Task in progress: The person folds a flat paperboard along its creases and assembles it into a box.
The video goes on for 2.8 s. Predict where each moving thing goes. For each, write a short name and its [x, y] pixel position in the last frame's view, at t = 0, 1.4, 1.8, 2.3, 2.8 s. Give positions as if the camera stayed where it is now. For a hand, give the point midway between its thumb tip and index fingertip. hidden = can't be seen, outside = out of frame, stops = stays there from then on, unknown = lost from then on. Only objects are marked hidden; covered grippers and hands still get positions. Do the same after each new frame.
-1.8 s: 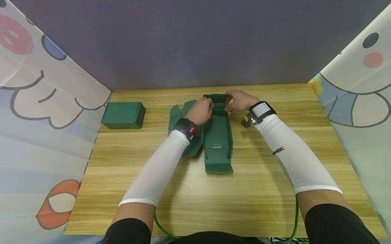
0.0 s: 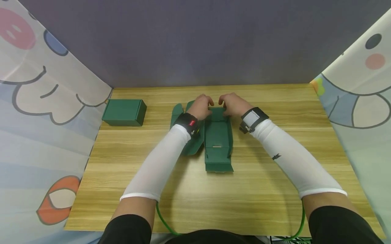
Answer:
left hand: [213, 108] [210, 109] [209, 109] [197, 112] [198, 113]
right hand: [223, 108] [222, 111] [221, 109] [233, 112] [235, 111]

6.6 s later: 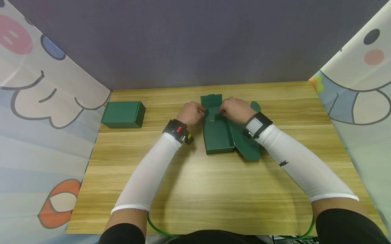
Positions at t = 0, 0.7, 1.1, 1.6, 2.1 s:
left hand: [204, 112] [211, 111] [214, 114] stops
right hand: [221, 114] [221, 114] [220, 113] [221, 113] [220, 105]

